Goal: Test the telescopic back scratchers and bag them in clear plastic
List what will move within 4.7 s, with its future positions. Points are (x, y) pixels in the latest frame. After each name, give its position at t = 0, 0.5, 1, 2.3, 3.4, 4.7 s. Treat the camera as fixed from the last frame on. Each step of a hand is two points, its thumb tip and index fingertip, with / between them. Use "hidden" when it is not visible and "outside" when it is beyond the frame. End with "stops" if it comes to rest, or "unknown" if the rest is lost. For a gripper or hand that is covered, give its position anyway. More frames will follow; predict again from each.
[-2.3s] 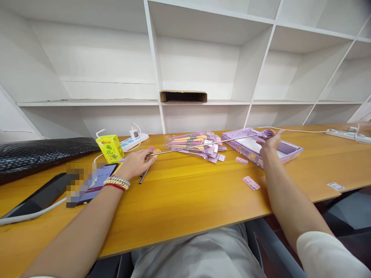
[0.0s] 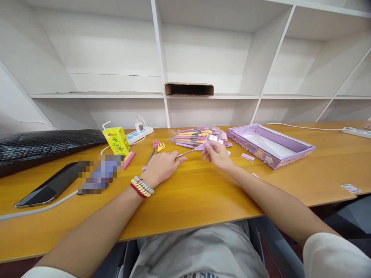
purple telescopic back scratcher: (181, 155) (195, 138) (199, 138) (171, 159) (189, 162) (203, 176)
left hand: (182, 157)/(173, 159) (154, 150)/(147, 153) (149, 148)/(144, 152) (176, 160)/(172, 161) (185, 167)/(181, 169) (194, 179)/(189, 181)

